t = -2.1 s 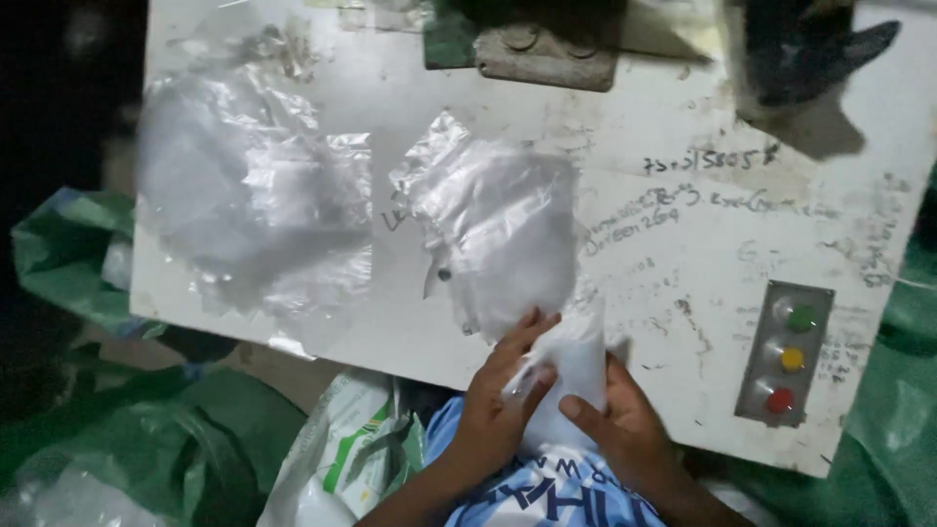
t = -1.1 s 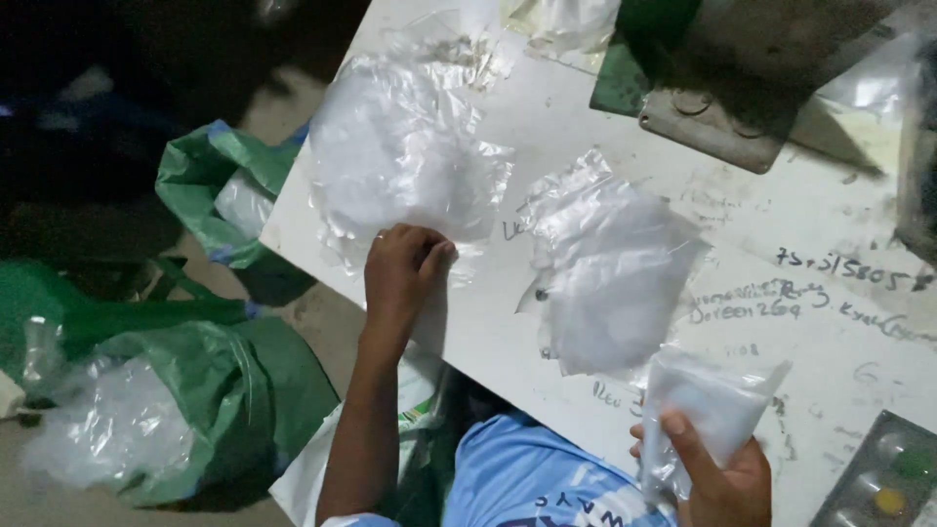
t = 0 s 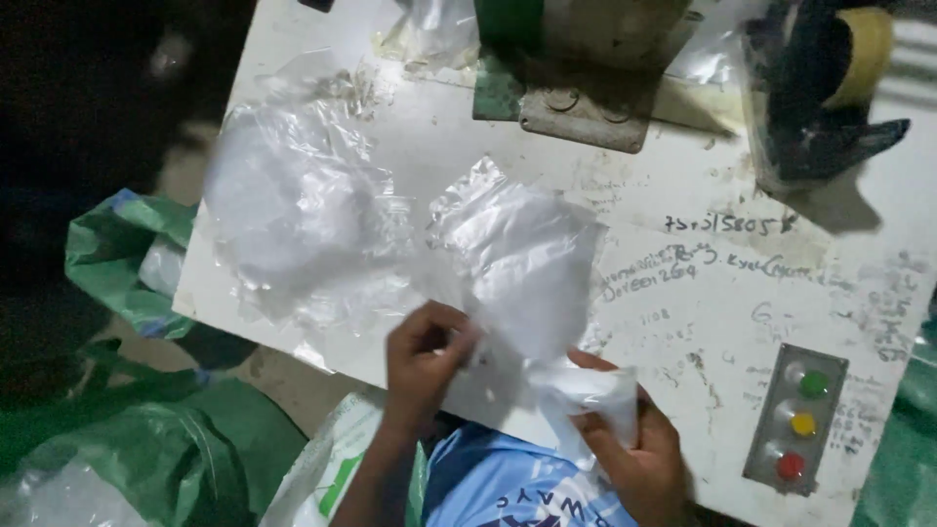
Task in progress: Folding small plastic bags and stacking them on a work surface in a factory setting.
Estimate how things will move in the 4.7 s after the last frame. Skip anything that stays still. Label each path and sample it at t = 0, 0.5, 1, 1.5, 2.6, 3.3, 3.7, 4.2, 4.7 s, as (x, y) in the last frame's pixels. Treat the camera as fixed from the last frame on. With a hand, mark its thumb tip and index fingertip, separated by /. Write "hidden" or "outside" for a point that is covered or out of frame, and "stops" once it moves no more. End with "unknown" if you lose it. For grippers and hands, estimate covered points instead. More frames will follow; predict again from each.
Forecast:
bundle of small clear plastic bags: (593, 407) (546, 410) (615, 429) (656, 333) (656, 347) (608, 412) (623, 423) (628, 308) (637, 310)
single clear plastic bag: (447, 300) (533, 324) (594, 351) (648, 329) (659, 340) (609, 410) (623, 423) (628, 308) (637, 310)
left hand: (479, 335)/(468, 338) (569, 349)/(565, 364) (681, 405)/(675, 396) (677, 400)/(708, 356) (671, 329)/(673, 313) (636, 368)/(625, 350) (637, 386)/(632, 382) (658, 341)/(658, 345) (678, 344)/(672, 349)
right hand: (580, 413)/(588, 389) (581, 416)/(573, 377) (649, 416)/(653, 383) (713, 380)/(714, 386) (631, 433)/(635, 389) (652, 398)/(657, 383) (684, 392)/(678, 358) (906, 74)/(891, 121) (866, 201)/(866, 244)

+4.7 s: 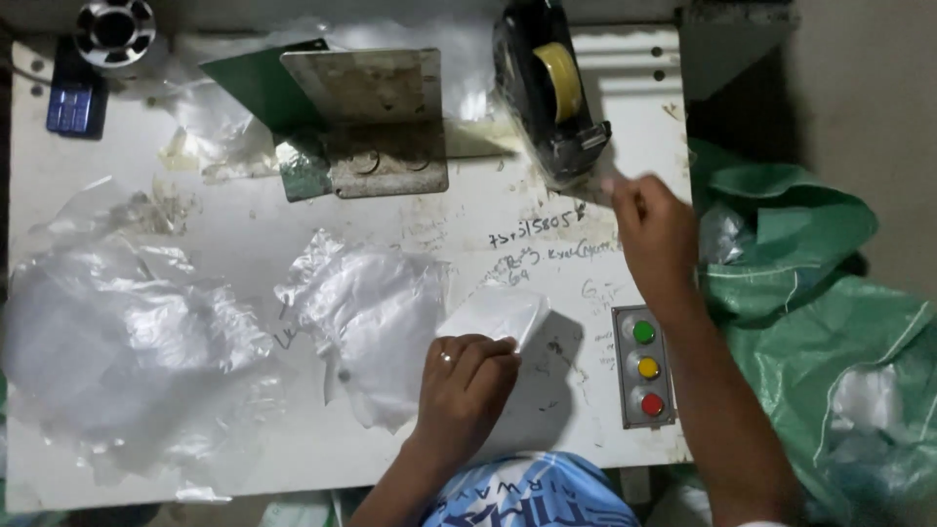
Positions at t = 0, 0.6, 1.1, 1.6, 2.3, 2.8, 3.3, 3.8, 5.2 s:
bundle of small clear plastic bags: (498, 322) (568, 371) (599, 267) (595, 275) stops
bundle of small clear plastic bags: (369, 322) (369, 322) (369, 322) (418, 354) (485, 467) (487, 406) (487, 396) (490, 395) (483, 441)
single clear plastic bag: (498, 322) (568, 371) (599, 267) (595, 275) stops
single clear plastic bag: hidden hidden hidden hidden hidden hidden (239, 373) (318, 354) (417, 395)
left hand: (515, 353)/(510, 360) (537, 347)/(523, 353) (321, 347)/(304, 347) (410, 356)/(372, 338) (440, 443)/(404, 471) (364, 441)/(365, 429) (255, 416)/(249, 413) (305, 414)/(274, 400) (490, 413)/(479, 419)
right hand: (613, 186)/(626, 217) (557, 342)/(566, 314) (527, 329)/(547, 301) (435, 377)/(472, 289) (483, 503)/(479, 441) (455, 431)/(459, 410) (460, 403)/(479, 357) (464, 405)/(492, 349) (465, 418)/(466, 430)

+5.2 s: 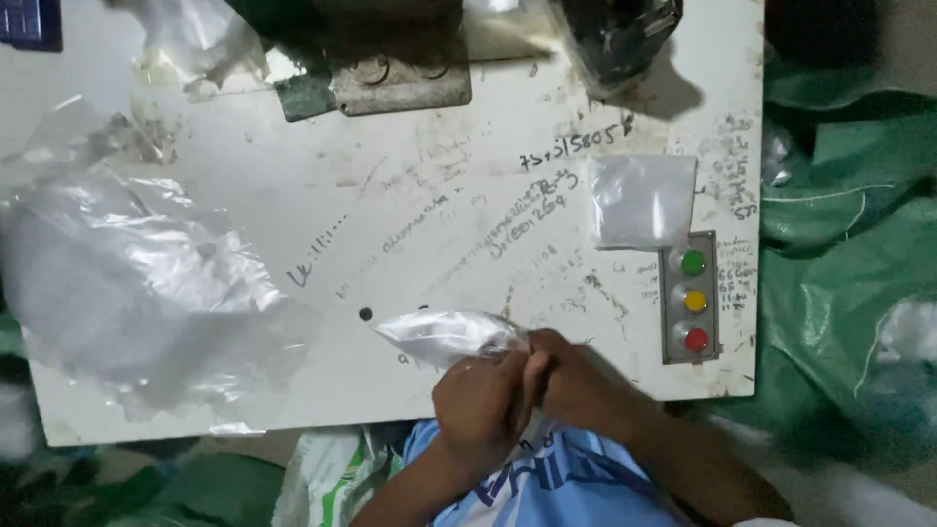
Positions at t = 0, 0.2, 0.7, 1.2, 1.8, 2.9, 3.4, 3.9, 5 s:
bundle of small clear plastic bags: (520, 384) (511, 272) (491, 279) (479, 298) (462, 332) (461, 378) (472, 378) (421, 342) (472, 308)
single clear plastic bag: (451, 337) (502, 272) (487, 279) (479, 290) (462, 332) (461, 378) (472, 378) (421, 342) (472, 308)
left hand: (533, 356)/(520, 362) (509, 323)/(500, 314) (488, 320)/(475, 270) (468, 289)/(459, 264) (443, 312)/(435, 305) (444, 356)/(438, 353) (441, 355)/(439, 341) (394, 364)/(380, 375) (503, 351)/(498, 353)
right hand: (502, 361)/(503, 373) (552, 281)/(549, 244) (504, 294)/(516, 261) (490, 344)/(480, 306) (488, 384)/(469, 346) (475, 356)/(469, 342) (472, 347)/(468, 337) (581, 194)/(576, 175) (530, 320)/(532, 338)

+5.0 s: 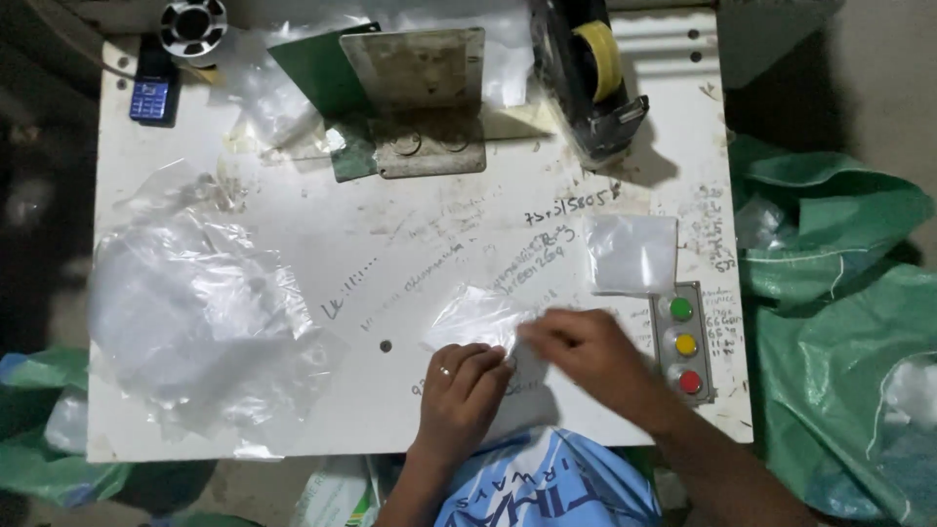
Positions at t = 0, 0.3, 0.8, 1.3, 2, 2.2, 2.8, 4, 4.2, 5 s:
bundle of small clear plastic bags: (632, 255) (632, 255) (623, 256) (801, 199) hidden hidden hidden hidden hidden hidden
bundle of small clear plastic bags: (480, 325) (539, 365) (628, 245) (807, 192) hidden hidden hidden hidden hidden hidden
single clear plastic bag: (632, 255) (632, 255) (623, 256) (801, 199) hidden hidden hidden hidden hidden hidden
single clear plastic bag: (480, 325) (539, 365) (628, 245) (807, 192) hidden hidden hidden hidden hidden hidden
loose stack of clear plastic bags: (271, 102) (271, 102) (271, 102) (271, 102) (271, 102) (271, 102) (271, 102) (224, 20) (201, 74) (395, 269)
loose stack of clear plastic bags: (505, 62) (505, 62) (505, 62) (505, 62) (505, 62) (505, 62) (505, 62) outside (570, 47) (548, 310)
left hand: (507, 365)/(502, 365) (506, 361)/(499, 365) (500, 353)/(495, 344) (500, 351)/(493, 342) (427, 299)/(428, 280) (418, 303)/(421, 290) (417, 297)/(419, 288) (236, 23)/(211, 26) (218, 92)/(210, 94) (525, 298)/(516, 305)
right hand: (530, 335)/(532, 353) (521, 337)/(544, 312) (624, 264)/(638, 210) (797, 203)/(833, 200) (486, 295)/(484, 286) (497, 285)/(493, 283) (496, 284)/(490, 279) (496, 20)/(526, 1) (569, 77)/(650, 49) (554, 244)/(536, 207)

